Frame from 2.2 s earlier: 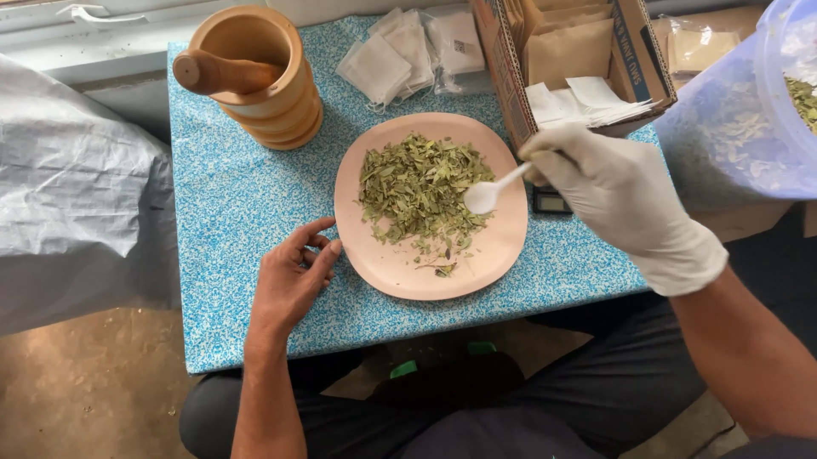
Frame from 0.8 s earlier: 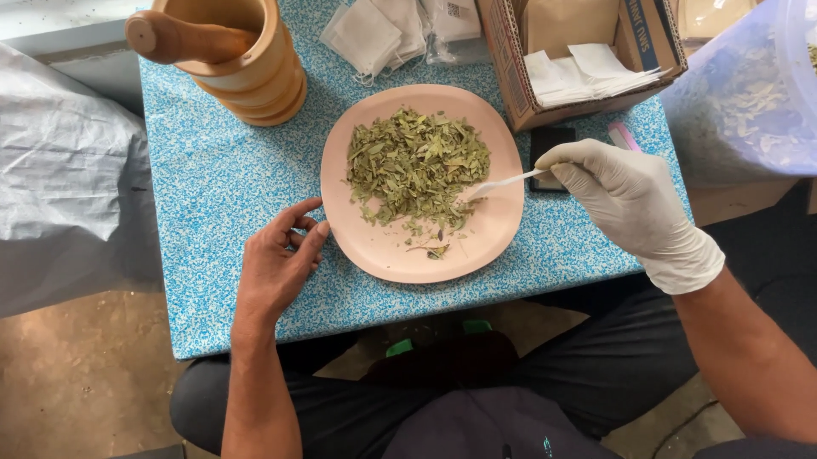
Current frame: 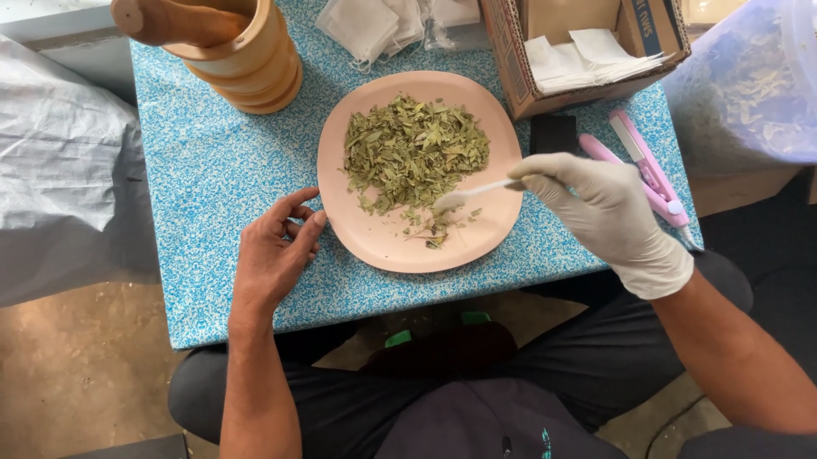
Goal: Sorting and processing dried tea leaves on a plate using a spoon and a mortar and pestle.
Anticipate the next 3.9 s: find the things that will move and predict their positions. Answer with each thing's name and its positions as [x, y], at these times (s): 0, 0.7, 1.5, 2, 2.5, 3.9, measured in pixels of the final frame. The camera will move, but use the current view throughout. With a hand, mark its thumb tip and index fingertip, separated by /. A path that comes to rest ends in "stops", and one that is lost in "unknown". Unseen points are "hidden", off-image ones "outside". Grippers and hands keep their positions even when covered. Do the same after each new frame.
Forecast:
white plastic spoon: [475, 191] [468, 191] [450, 182] [450, 181] [428, 163] [454, 173]
right hand: [522, 184]/[514, 167] [512, 155]/[503, 157] [501, 154]/[488, 152] [504, 156]/[492, 155] [475, 141]/[466, 138] [518, 156]/[508, 148]

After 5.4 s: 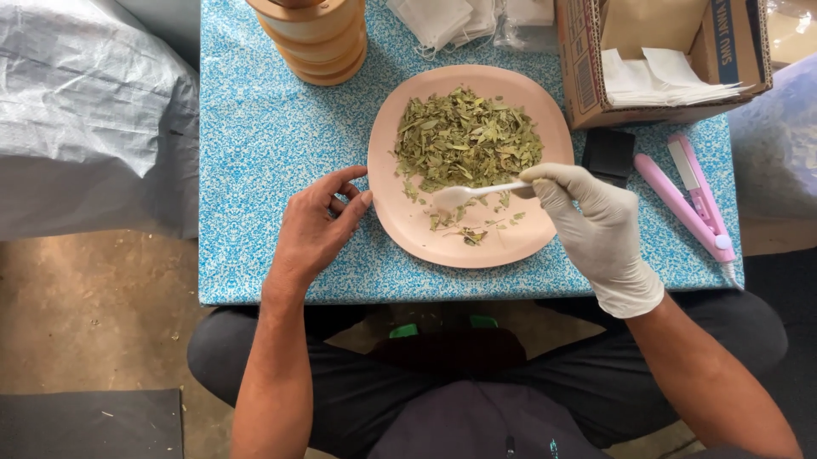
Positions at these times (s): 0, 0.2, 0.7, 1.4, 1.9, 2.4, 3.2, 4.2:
white plastic spoon: [483, 191] [476, 204] [523, 163] [461, 122] [506, 131] [496, 163] [509, 153] [483, 142]
right hand: [532, 176]/[523, 173] [524, 185]/[515, 184] [583, 151]/[575, 143] [513, 119]/[499, 114] [568, 129]/[559, 119] [553, 164]/[546, 153] [563, 149]/[556, 143] [534, 126]/[521, 125]

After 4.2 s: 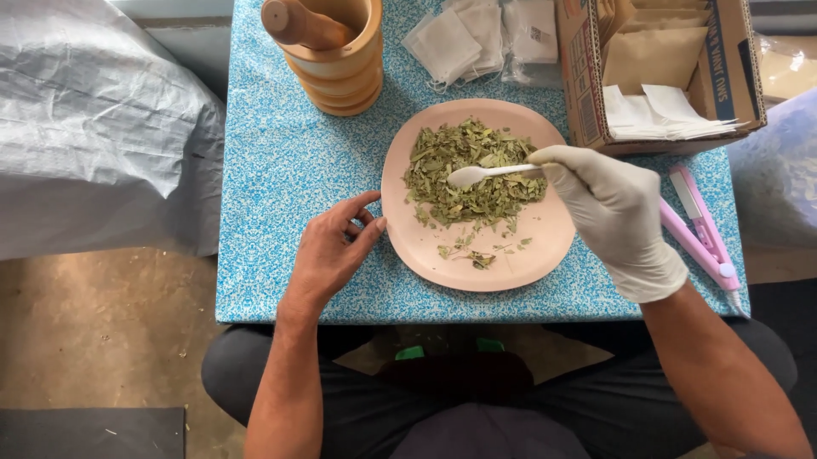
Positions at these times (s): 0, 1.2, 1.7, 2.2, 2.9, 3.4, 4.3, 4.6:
white plastic spoon: [494, 171] [562, 188] [523, 183] [552, 147] [534, 152] [546, 156] [503, 153] [493, 158]
right hand: [542, 157]/[530, 156] [621, 148]/[610, 150] [568, 149]/[553, 157] [597, 126]/[586, 133] [576, 134]/[566, 137] [596, 146]/[593, 141] [544, 139]/[530, 143] [535, 149]/[523, 155]

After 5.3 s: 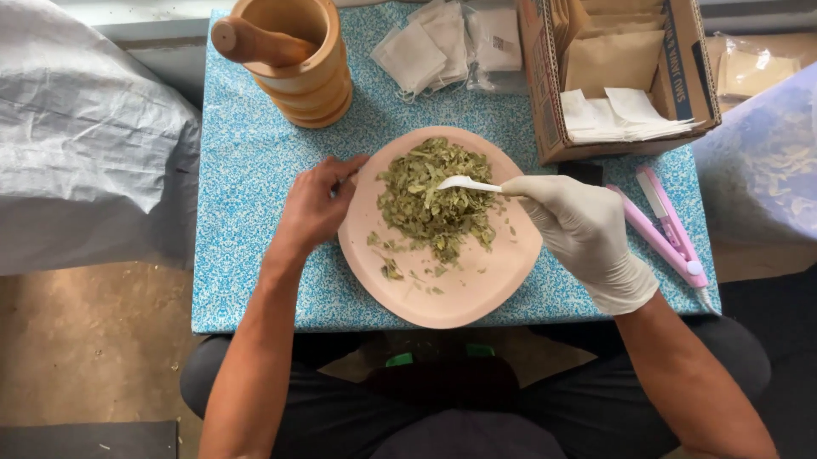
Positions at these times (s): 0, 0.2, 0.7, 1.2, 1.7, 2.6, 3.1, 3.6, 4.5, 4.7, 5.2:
white plastic spoon: [474, 185] [487, 197] [464, 202] [449, 195] [441, 221] [462, 237] [518, 211] [467, 223] [436, 251] [435, 251] [490, 171]
pink plate of dried tea leaves: [439, 227] [426, 228] [411, 227] stops
left hand: [353, 177]/[371, 156] [359, 158]/[378, 143] [326, 169]/[336, 145] [309, 254]/[312, 220] [312, 231]/[308, 190] [316, 220]/[311, 185] [316, 221]/[314, 187] [315, 221]/[313, 187] [311, 222]/[314, 193] stops
right hand: [515, 199]/[510, 185] [537, 202]/[528, 195] [514, 200]/[503, 199] [490, 190]/[479, 190] [481, 227]/[471, 219] [505, 235]/[489, 228] [560, 201]/[557, 196] [514, 218]/[507, 211] [478, 245]/[460, 247] [487, 242]/[468, 242] [545, 185]/[536, 183]

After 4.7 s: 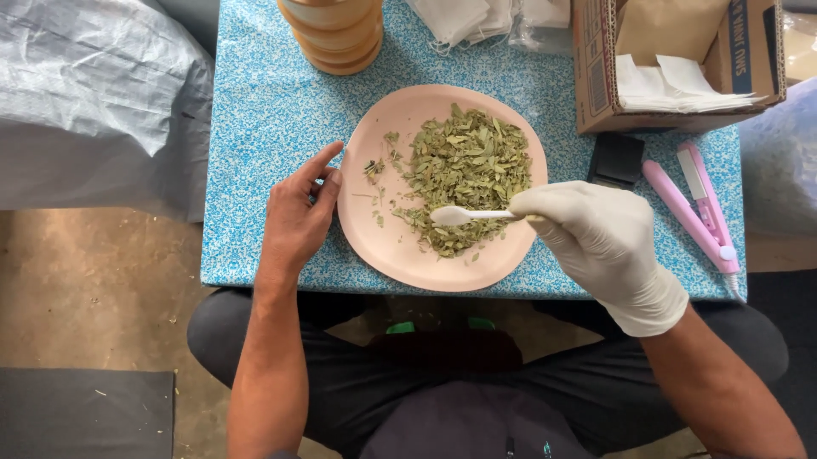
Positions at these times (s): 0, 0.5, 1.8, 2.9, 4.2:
white plastic spoon: [474, 214] [535, 134] [483, 146] stops
right hand: [537, 207]/[515, 206] [599, 151]/[590, 148] [465, 209]/[482, 206] [398, 156]/[399, 152] [501, 236]/[508, 203]

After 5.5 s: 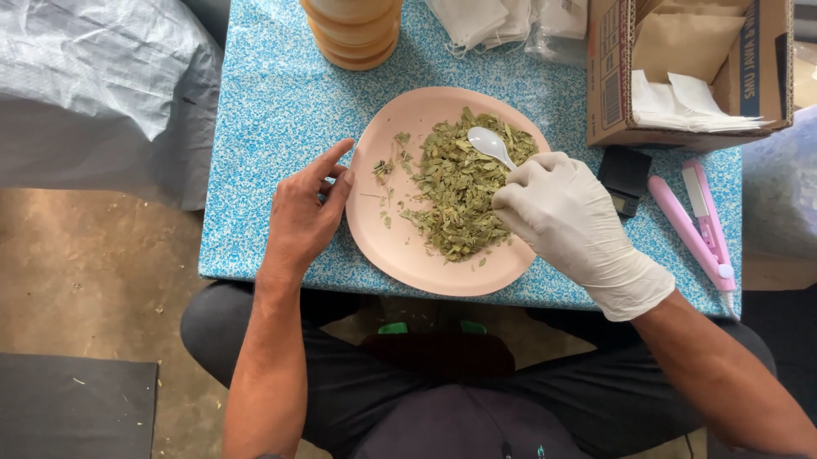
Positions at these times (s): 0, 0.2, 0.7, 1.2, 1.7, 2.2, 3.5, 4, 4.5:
white plastic spoon: [495, 148] [495, 148] [495, 148] [495, 148] [495, 148] [508, 148] [522, 199] [531, 167] [520, 173]
left hand: [347, 176]/[350, 142] [349, 177]/[350, 142] [329, 176]/[342, 142] [338, 176]/[345, 138] [344, 178]/[348, 143] stops
right hand: [496, 208]/[500, 206] [494, 196]/[497, 189] [414, 155]/[419, 149] [446, 121]/[446, 112] [535, 193]/[545, 188] [539, 171]/[555, 177] [554, 228]/[559, 225] [567, 199]/[571, 194] [557, 191]/[555, 192]

